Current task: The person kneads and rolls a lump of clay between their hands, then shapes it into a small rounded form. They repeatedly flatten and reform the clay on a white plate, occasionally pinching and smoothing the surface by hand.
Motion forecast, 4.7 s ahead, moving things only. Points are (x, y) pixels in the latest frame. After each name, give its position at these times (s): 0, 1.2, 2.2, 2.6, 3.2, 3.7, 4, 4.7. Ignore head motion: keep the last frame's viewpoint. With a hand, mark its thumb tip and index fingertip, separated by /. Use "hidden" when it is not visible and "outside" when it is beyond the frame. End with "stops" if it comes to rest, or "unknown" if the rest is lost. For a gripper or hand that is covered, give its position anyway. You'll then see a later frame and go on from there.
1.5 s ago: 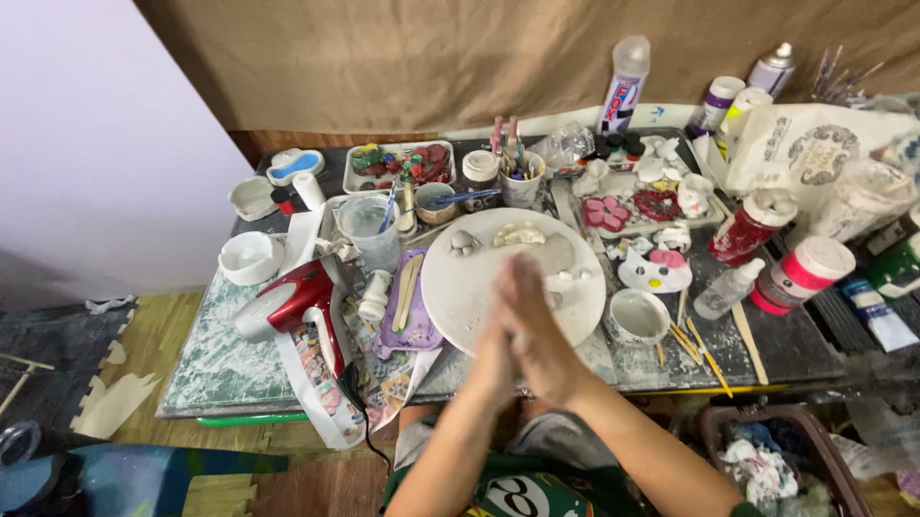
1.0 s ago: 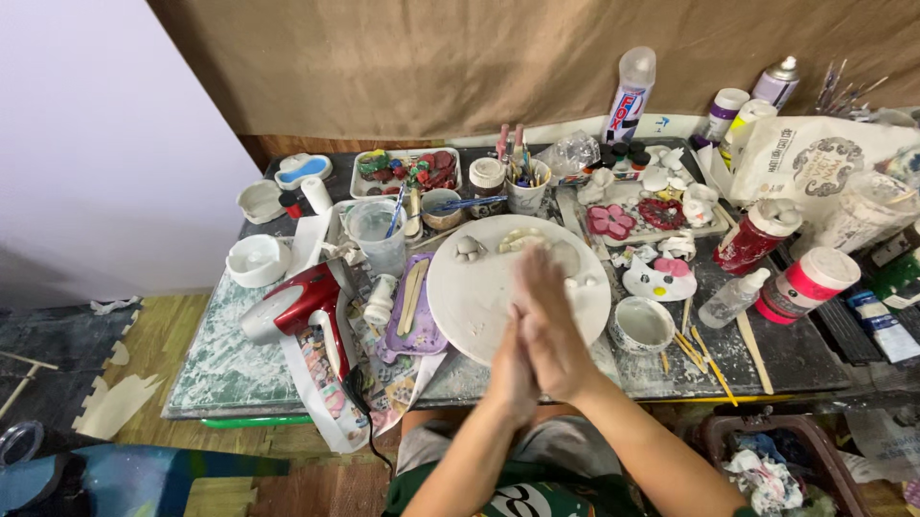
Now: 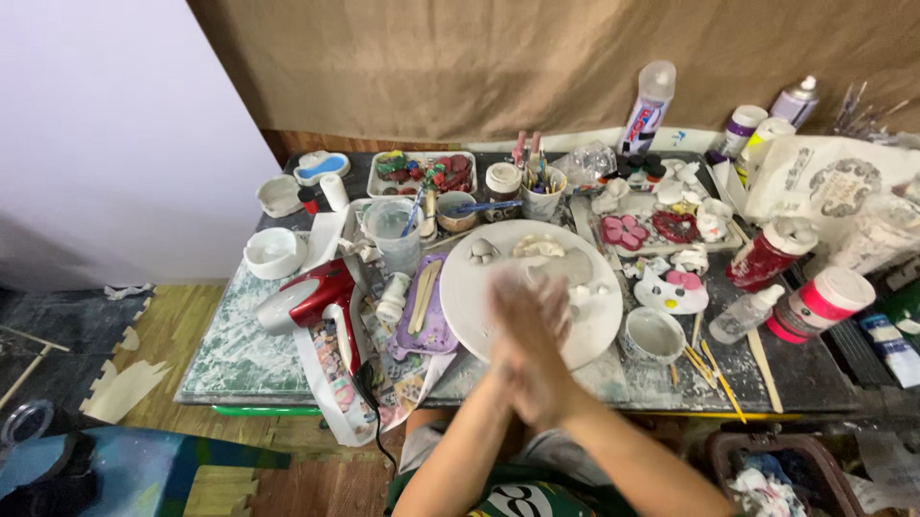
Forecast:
gray lump of clay: hidden hidden hidden hidden (546, 347) (551, 366) hidden hidden
left hand: (503, 371)/(499, 307) (556, 343)/(550, 292) (498, 311)/(531, 283) (499, 316)/(540, 287) (492, 317)/(522, 278) (524, 326)/(544, 290) (585, 382)/(551, 309) (634, 366)/(625, 315)
right hand: (509, 368)/(498, 289) (530, 382)/(522, 290) (504, 389)/(493, 306) (536, 363)/(532, 285) (605, 340)/(558, 270) (618, 328)/(592, 269) (623, 317)/(568, 293) (638, 327)/(589, 292)

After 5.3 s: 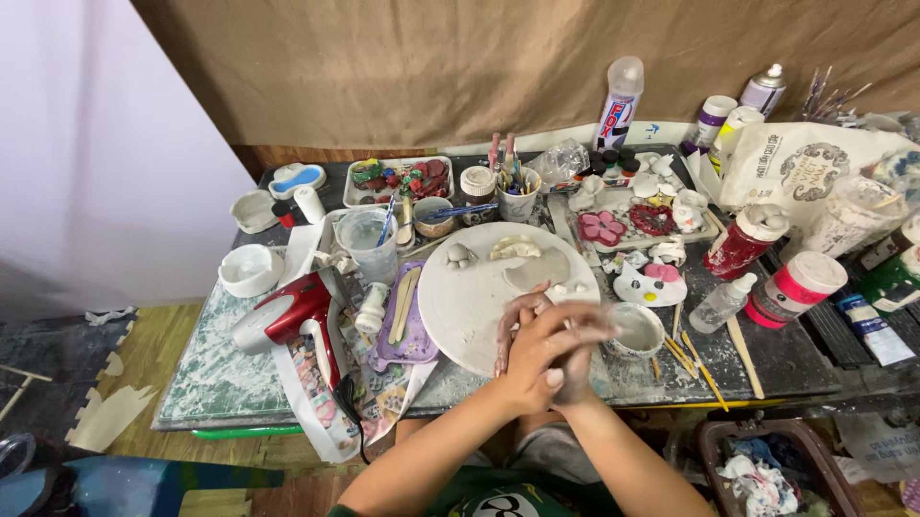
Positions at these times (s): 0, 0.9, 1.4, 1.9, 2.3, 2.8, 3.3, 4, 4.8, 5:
gray lump of clay: hidden hidden hidden hidden hidden (523, 368) hidden hidden (512, 352) (524, 348)
left hand: (561, 373)/(610, 334) (542, 389)/(565, 390) (510, 362)/(562, 367) (555, 432)/(586, 424) (567, 463)/(577, 450) (459, 324)/(503, 284) (530, 463)/(586, 411) (531, 428)/(580, 367) (431, 313)/(448, 264) (455, 287)/(479, 250)
right hand: (565, 313)/(536, 291) (543, 366)/(521, 349) (544, 325)/(513, 339) (524, 396)/(523, 383) (536, 405)/(539, 394) (603, 283)/(558, 265) (524, 368)/(508, 333) (549, 330)/(535, 318) (519, 341)/(502, 328) (529, 350)/(529, 332)

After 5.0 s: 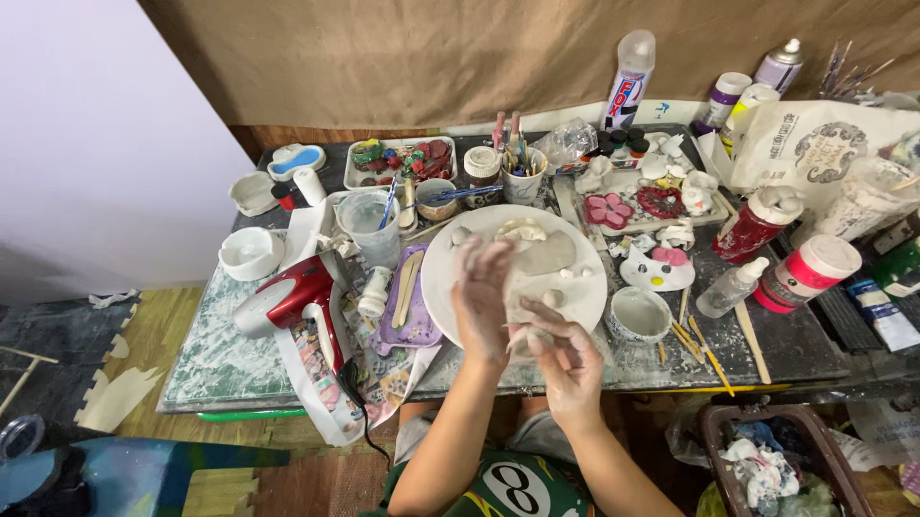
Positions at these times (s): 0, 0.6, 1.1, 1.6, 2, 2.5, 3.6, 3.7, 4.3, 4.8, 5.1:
gray lump of clay: (529, 339) (541, 325) (533, 316) (543, 322) (545, 331) (545, 375) (546, 343) (550, 355) (547, 344) stops
left hand: (458, 277)/(482, 238) (532, 321)/(549, 299) (516, 306)/(540, 310) (526, 311)/(553, 314) (533, 324)/(547, 340) (544, 360)/(533, 375) (536, 346)/(521, 338) (537, 352)/(519, 349) (536, 335)/(517, 341) (541, 334)/(537, 328) (539, 336)/(532, 337)
right hand: (535, 342)/(534, 323) (546, 329)/(551, 306) (530, 335)/(522, 316) (538, 337)/(530, 328) (543, 348)/(531, 343) (554, 356)/(539, 370) (549, 362)/(534, 358) (546, 371)/(536, 366) (544, 360)/(529, 358) (558, 343)/(527, 340) (551, 335)/(532, 342)

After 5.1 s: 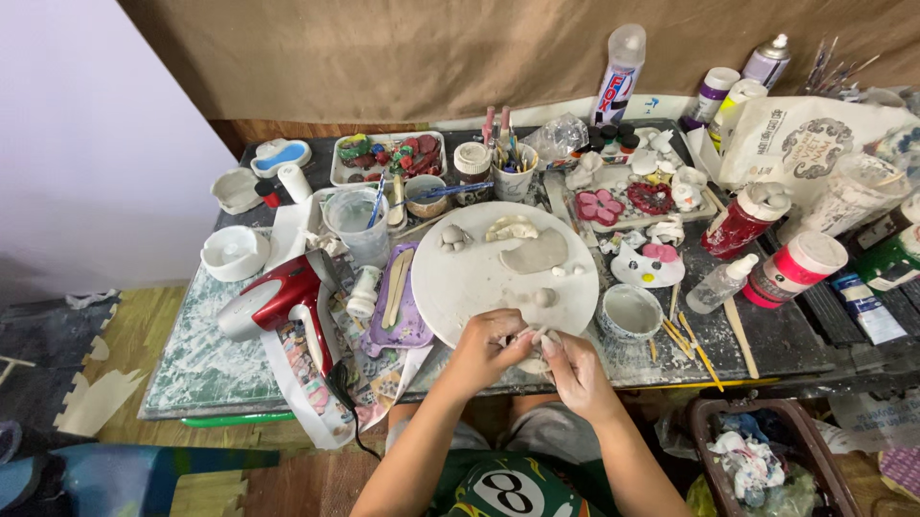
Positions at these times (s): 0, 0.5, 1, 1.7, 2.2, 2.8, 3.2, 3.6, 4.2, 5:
gray lump of clay: (535, 349) (530, 330) (533, 333) (536, 334) (527, 340) (524, 343) (508, 329) (512, 325) (513, 329) (521, 320)
left hand: (534, 339)/(527, 339) (519, 313)/(512, 310) (525, 327)/(537, 308) (518, 329)/(538, 321) (516, 336)/(528, 303) (516, 322)/(534, 316) (508, 320)/(513, 300) (506, 314)/(504, 291) (484, 310)/(522, 291) (507, 312)/(523, 292)
right hand: (545, 338)/(527, 344) (539, 341)/(535, 331) (537, 354)/(535, 346) (532, 348)/(521, 335) (533, 355)/(518, 364) (534, 337)/(523, 336) (525, 329)/(526, 304) (532, 335)/(523, 349) (529, 326)/(529, 346) (526, 332)/(519, 331)

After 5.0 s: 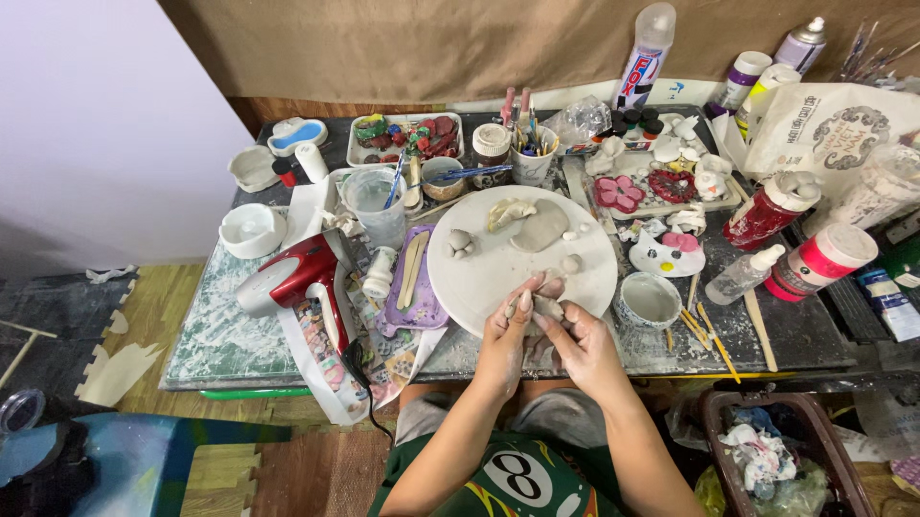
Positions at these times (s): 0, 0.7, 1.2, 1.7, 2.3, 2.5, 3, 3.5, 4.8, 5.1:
gray lump of clay: (538, 307) (522, 310) (521, 302) (525, 298) (514, 295) (517, 294) (527, 300) (522, 299) (502, 297) (507, 302)
left hand: (524, 299)/(540, 279) (488, 294)/(526, 272) (490, 294)/(528, 273) (491, 288)/(523, 263) (482, 287)/(517, 261) (480, 292)/(522, 276) (491, 296)/(523, 268) (498, 291)/(523, 266) (475, 287)/(502, 264) (483, 291)/(509, 269)
right hand: (542, 319)/(536, 318) (535, 313)/(574, 264) (527, 351)/(547, 301) (526, 354)/(528, 314) (522, 357)/(529, 302) (523, 358)/(531, 304) (513, 361)/(511, 307) (525, 354)/(529, 301) (654, 318)/(654, 296) (518, 361)/(511, 311)

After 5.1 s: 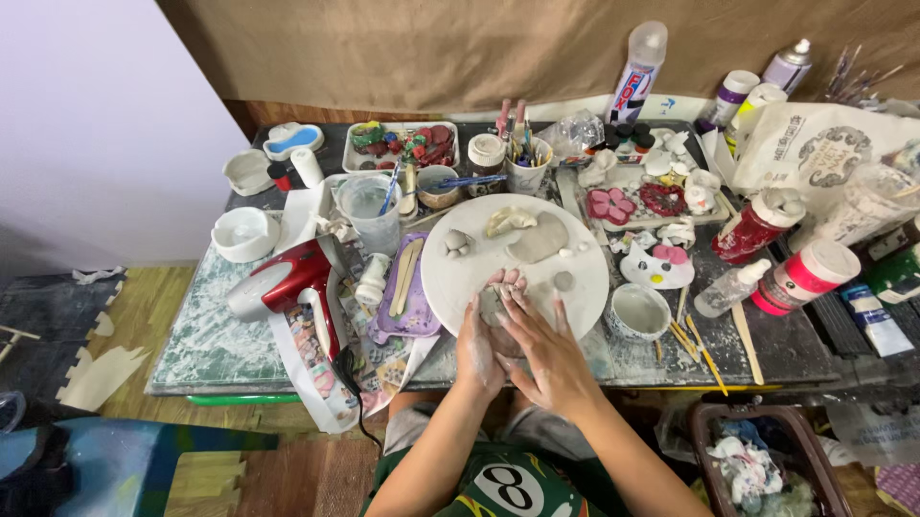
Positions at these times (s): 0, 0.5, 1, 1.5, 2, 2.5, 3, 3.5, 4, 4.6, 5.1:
gray lump of clay: (499, 304) (504, 301) (540, 286) (536, 287) stops
left hand: (475, 293)/(502, 272) (477, 287)/(508, 269) (514, 269)/(547, 256) (510, 274)/(547, 261) (507, 274)/(540, 262) (502, 275)/(528, 269) (498, 271)/(535, 254) (500, 273)/(534, 259) (500, 270)/(537, 258) (501, 275)/(537, 271) (505, 273)/(543, 262)
right hand: (510, 362)/(503, 313) (646, 309)/(645, 289) (623, 326)/(625, 303) (529, 333)/(534, 283) (533, 329)/(542, 267) (527, 341)/(530, 274) (531, 355)/(537, 281) (598, 339)/(573, 298) (634, 333)/(636, 310) (539, 347)/(531, 301) (537, 353)/(546, 285)

